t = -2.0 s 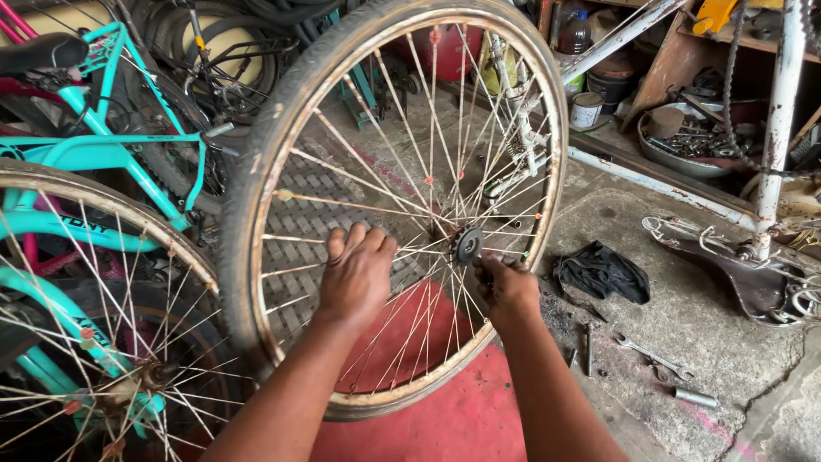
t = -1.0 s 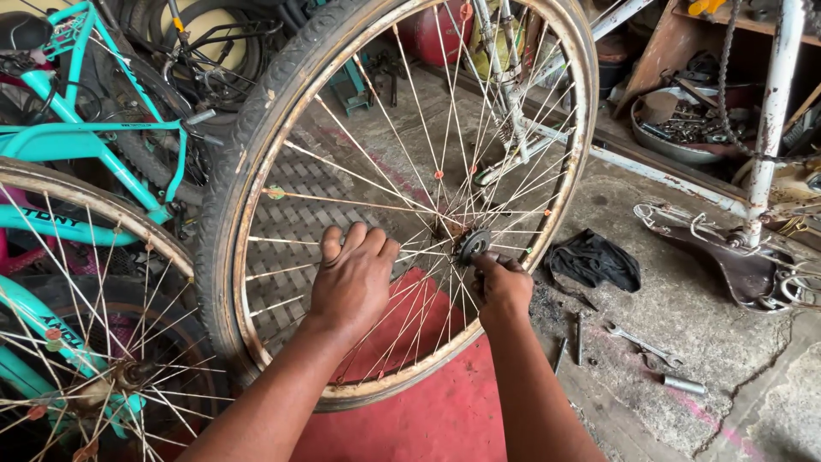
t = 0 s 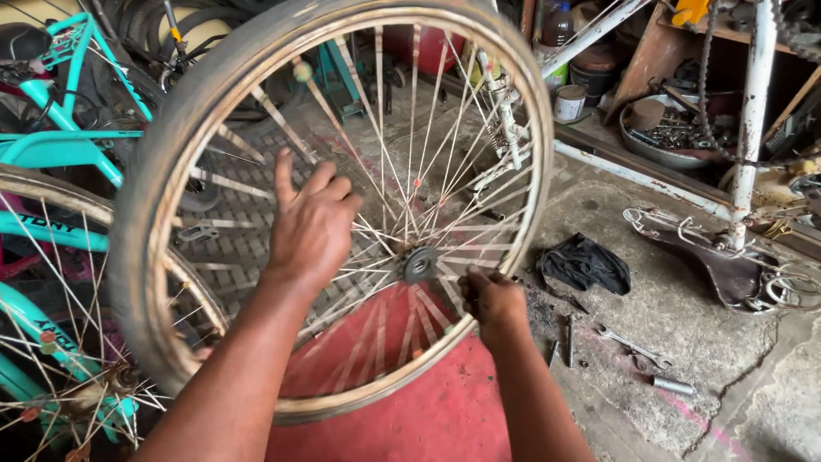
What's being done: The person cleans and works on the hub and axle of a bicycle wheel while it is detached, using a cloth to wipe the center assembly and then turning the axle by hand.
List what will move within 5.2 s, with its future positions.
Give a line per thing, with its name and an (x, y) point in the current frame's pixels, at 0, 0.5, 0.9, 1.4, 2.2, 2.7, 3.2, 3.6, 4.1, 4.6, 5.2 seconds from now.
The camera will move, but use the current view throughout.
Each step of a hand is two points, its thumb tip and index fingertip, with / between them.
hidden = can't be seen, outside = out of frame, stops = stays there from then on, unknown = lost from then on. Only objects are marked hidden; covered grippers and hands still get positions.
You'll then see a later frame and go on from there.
rusty spoked bicycle wheel with sprocket: (366, 221) (382, 213) (404, 209) (412, 205) (415, 205) (411, 203) (424, 202) (398, 196) (392, 192) (389, 191) (383, 183)
left hand: (337, 210)/(355, 209) (377, 204)/(386, 207) (412, 203)/(412, 205) (427, 199)/(422, 202) (306, 113)/(231, 71) (259, 185)/(218, 143) (323, 100)/(272, 54) (323, 70)/(268, 32) (328, 69)/(284, 45) (339, 62)/(290, 51) (344, 66)/(296, 40)
right hand: (471, 270)/(468, 274) (456, 276)/(454, 270) (452, 275)/(459, 272) (457, 278)/(466, 276) (483, 274)/(478, 275) (477, 270)/(476, 266) (464, 273)/(468, 269) (458, 249)/(463, 246) (453, 245)/(457, 243) (453, 240)/(458, 242) (464, 248)/(464, 250)

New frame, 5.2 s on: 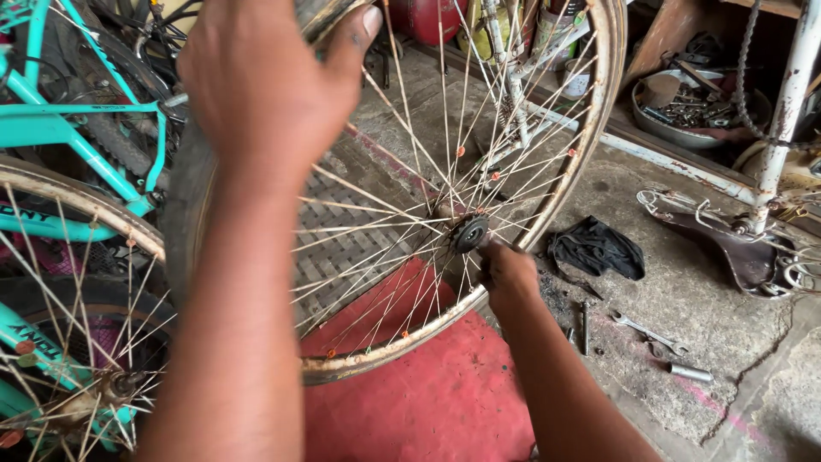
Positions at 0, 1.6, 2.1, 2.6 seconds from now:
rusty spoked bicycle wheel with sprocket: (417, 180) (395, 187) (398, 189) hidden
right hand: (486, 245)/(485, 247) (450, 255)/(457, 252) (449, 255)/(457, 255) (486, 268)/(483, 263)

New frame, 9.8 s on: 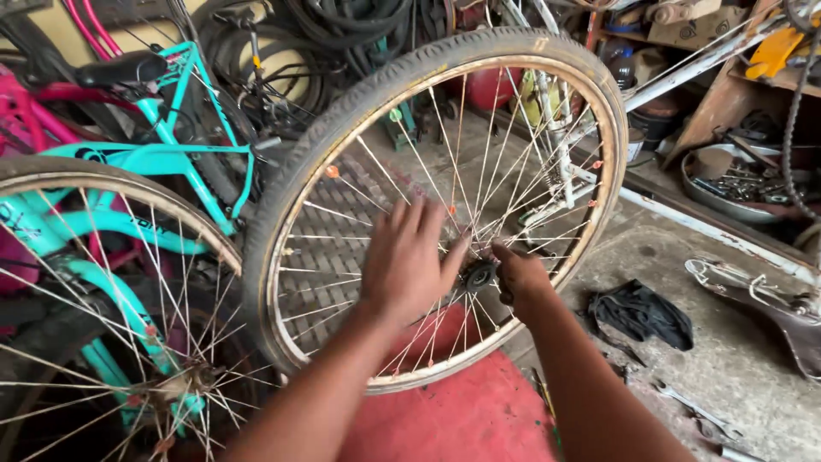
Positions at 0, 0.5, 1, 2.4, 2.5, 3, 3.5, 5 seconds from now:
rusty spoked bicycle wheel with sprocket: (446, 225) (408, 205) (398, 210) (402, 210) (402, 210) (407, 209) (402, 211) (374, 316)
left hand: (461, 236)/(436, 202) (429, 257)/(416, 240) (406, 241)/(398, 230) (410, 244)/(402, 235) (409, 245)/(402, 234) (413, 245)/(400, 238) (417, 238)/(401, 238) (255, 292)/(215, 255)
right hand: (496, 244)/(495, 257) (477, 259)/(470, 255) (437, 259)/(434, 237) (446, 264)/(435, 240) (445, 267)/(433, 238) (443, 267)/(431, 240) (445, 268)/(428, 240) (324, 197)/(392, 158)

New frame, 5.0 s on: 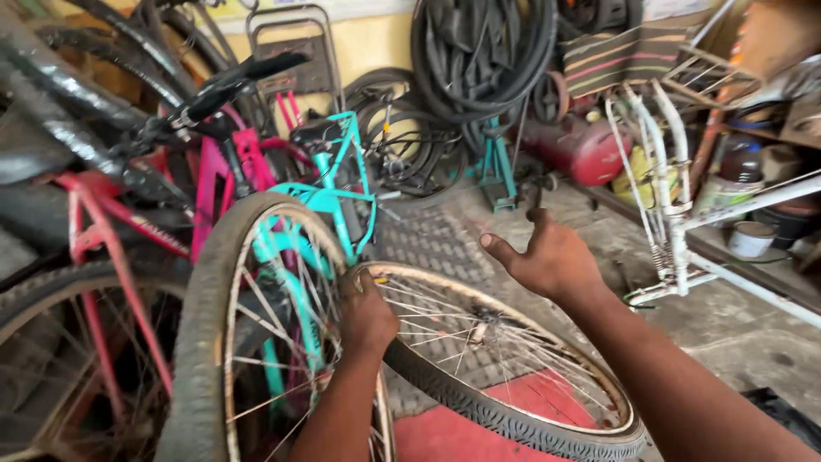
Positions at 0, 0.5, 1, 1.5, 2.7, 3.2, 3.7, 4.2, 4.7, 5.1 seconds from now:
rusty spoked bicycle wheel with sprocket: (488, 353) (487, 339) (612, 270) (616, 264) (583, 280) (591, 281) (594, 282) (591, 279) (601, 279) (604, 280)
left hand: (385, 313)/(356, 276) (389, 290)/(362, 281) (573, 219)/(566, 172) (628, 178)/(619, 132) (584, 181)/(564, 119) (592, 182)/(572, 117) (600, 184)/(576, 121) (598, 179)/(579, 110) (607, 178)/(591, 113) (612, 177)/(600, 110)
right hand: (488, 243)/(540, 214) (484, 269)/(532, 229) (692, 285)/(731, 236) outside (619, 349)/(610, 346) (612, 348)/(611, 344) (615, 349)/(615, 349) (623, 348)/(622, 343) stops

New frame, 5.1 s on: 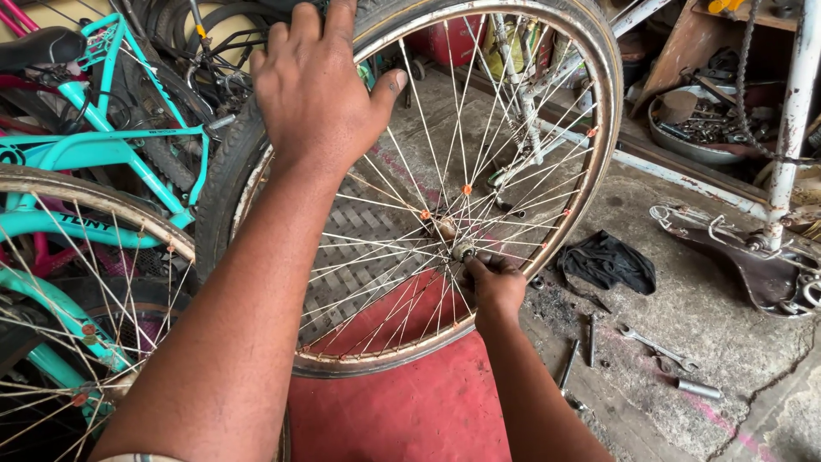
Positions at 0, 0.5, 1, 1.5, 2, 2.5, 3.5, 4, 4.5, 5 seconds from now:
rusty spoked bicycle wheel with sprocket: (426, 201) (426, 200) (425, 198) (423, 196) (424, 197) (433, 200) (428, 198) (446, 198) (452, 199) (428, 196)
left hand: (392, 79)/outside (388, 77)/outside (375, 81)/outside (369, 77)/outside (367, 79)/outside (332, 109)/(270, 22) (349, 84)/(296, 38) (400, 71)/(346, 20) (372, 95)/(316, 12) (268, 197)/(220, 158)
right hand: (470, 259)/(476, 260) (477, 264)/(483, 258) (463, 261)/(463, 257) (457, 266)/(456, 255) (492, 281)/(494, 274) (492, 264)/(488, 266) (475, 263)/(471, 264) (480, 260)/(482, 262) (498, 284)/(497, 283) (505, 296)/(501, 293)

